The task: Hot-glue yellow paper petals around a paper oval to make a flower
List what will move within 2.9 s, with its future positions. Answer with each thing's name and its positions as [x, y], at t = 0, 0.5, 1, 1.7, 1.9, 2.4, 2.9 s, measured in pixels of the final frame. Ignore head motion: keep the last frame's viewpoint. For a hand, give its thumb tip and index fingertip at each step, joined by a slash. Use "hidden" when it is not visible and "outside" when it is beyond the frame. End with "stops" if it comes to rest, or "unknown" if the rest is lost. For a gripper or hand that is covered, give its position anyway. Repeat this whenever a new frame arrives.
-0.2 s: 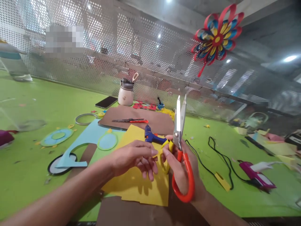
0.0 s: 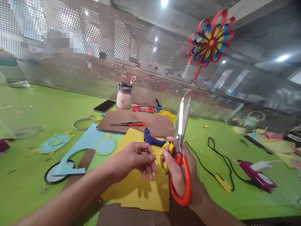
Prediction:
scissors with red and yellow handles: [179, 149] [172, 152] [177, 150] [174, 150] [175, 150] [175, 153] [168, 153]
small yellow paper petal piece: [157, 154] [155, 158] [156, 146] [156, 149] [158, 149] [156, 147] [150, 141]
left hand: [159, 157]/[154, 160] [156, 161]/[151, 163] [160, 153]/[155, 153] [158, 149]/[153, 154] [158, 148]/[154, 154] [157, 148]/[155, 152] [150, 142]/[149, 146]
right hand: [165, 153]/[166, 142] [162, 158]/[161, 145] [165, 149]/[164, 140] [164, 153]/[164, 140] [165, 151]/[164, 140] [162, 153]/[159, 142] [161, 155]/[160, 145]

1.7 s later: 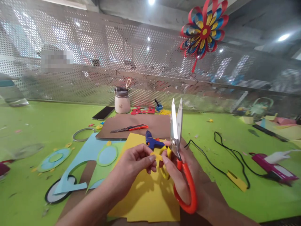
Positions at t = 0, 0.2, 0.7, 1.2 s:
scissors with red and yellow handles: [177, 155] [178, 155] [178, 159] [171, 159]
small yellow paper petal piece: [158, 156] [159, 155] [157, 154] [150, 148]
left hand: [159, 156]/[155, 161] [159, 155]/[156, 161] [158, 154]/[157, 159] [150, 149]/[150, 154]
right hand: [166, 160]/[165, 145] [167, 157]/[165, 145] [164, 160]/[160, 148] [163, 162]/[161, 150]

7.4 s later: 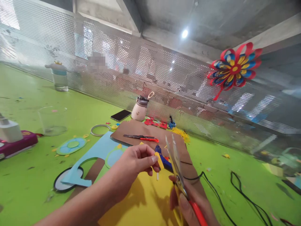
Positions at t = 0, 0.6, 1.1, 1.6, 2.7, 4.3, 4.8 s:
scissors with red and yellow handles: [182, 188] [195, 187] [187, 189] [190, 188] hidden hidden hidden
small yellow paper petal piece: [159, 161] [172, 179] [168, 182] [169, 181] [161, 153] [162, 155] [162, 155]
left hand: [162, 158]/[158, 162] [172, 183]/[173, 186] [173, 186]/[167, 192] [172, 184]/[169, 190] [161, 154]/[160, 159] [163, 156]/[161, 164] [163, 157]/[161, 164]
right hand: [178, 192]/[171, 177] [177, 186]/[177, 170] [172, 195]/[169, 176] [175, 193]/[172, 173] unknown

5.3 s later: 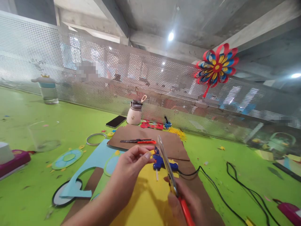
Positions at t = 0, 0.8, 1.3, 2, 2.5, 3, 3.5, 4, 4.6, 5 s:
scissors with red and yellow handles: [174, 187] [199, 215] [199, 212] stops
small yellow paper petal piece: [152, 153] [144, 148] [157, 168] [162, 175] [162, 175] [162, 173] [164, 172] [163, 172] stops
left hand: [153, 152]/[151, 160] [146, 149]/[143, 149] [159, 168]/[155, 172] [164, 181]/[163, 179] [164, 177]/[162, 178] [165, 180]/[162, 178] [165, 174]/[161, 179] [165, 175]/[160, 175] [164, 174]/[161, 174] [163, 172]/[160, 173]
right hand: [168, 191]/[164, 182] outside/[194, 200] [164, 167]/[162, 165] [165, 174]/[165, 179] [166, 173]/[165, 176] [166, 173]/[166, 177] [166, 174]/[167, 176] [166, 172]/[166, 177] [163, 173]/[164, 175] [164, 172]/[164, 175]

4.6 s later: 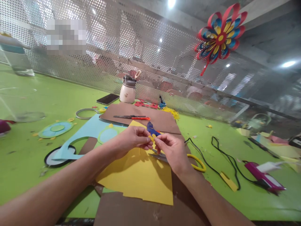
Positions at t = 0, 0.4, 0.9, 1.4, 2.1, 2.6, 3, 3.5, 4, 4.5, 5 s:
small yellow paper petal piece: [153, 138] [153, 138] [151, 139] [157, 134] [160, 133] [157, 135] [155, 137] [152, 139] [153, 142] [153, 141] [153, 144]
left hand: [155, 140]/[151, 141] [154, 139]/[151, 139] [153, 138]/[151, 139] [153, 138]/[149, 139] [153, 137]/[149, 131] [154, 136]/[151, 132] [157, 138]/[153, 135] [155, 138]/[152, 137] [156, 140]/[155, 139] stops
right hand: [154, 139]/[155, 142] [155, 138]/[154, 142] [153, 140]/[153, 144] [158, 136]/[158, 139] [162, 135]/[162, 138] [159, 137]/[159, 141] [156, 139]/[156, 142] [155, 139]/[155, 143] [154, 140]/[154, 146] [155, 139]/[155, 143] [154, 142]/[155, 147]

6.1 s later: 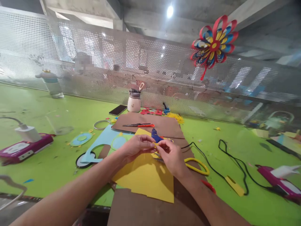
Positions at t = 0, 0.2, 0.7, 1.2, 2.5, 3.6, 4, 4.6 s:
blue and green paper oval with a yellow petal: [119, 142] [119, 142] [119, 142] [119, 142] hidden [120, 142] [113, 138] [158, 136]
left hand: [156, 145]/[155, 142] [157, 141]/[153, 139] [146, 158]/[143, 157] [141, 158]/[140, 156] [131, 148]/[130, 149] [121, 140]/[117, 134] [115, 134]/[112, 131] [154, 129]/[153, 124]
right hand: [156, 146]/[156, 147] [157, 145]/[158, 146] [161, 144]/[160, 147] [155, 151]/[155, 153] [156, 152]/[156, 155] [154, 155]/[153, 160] [154, 155]/[154, 160] [163, 139]/[164, 148]

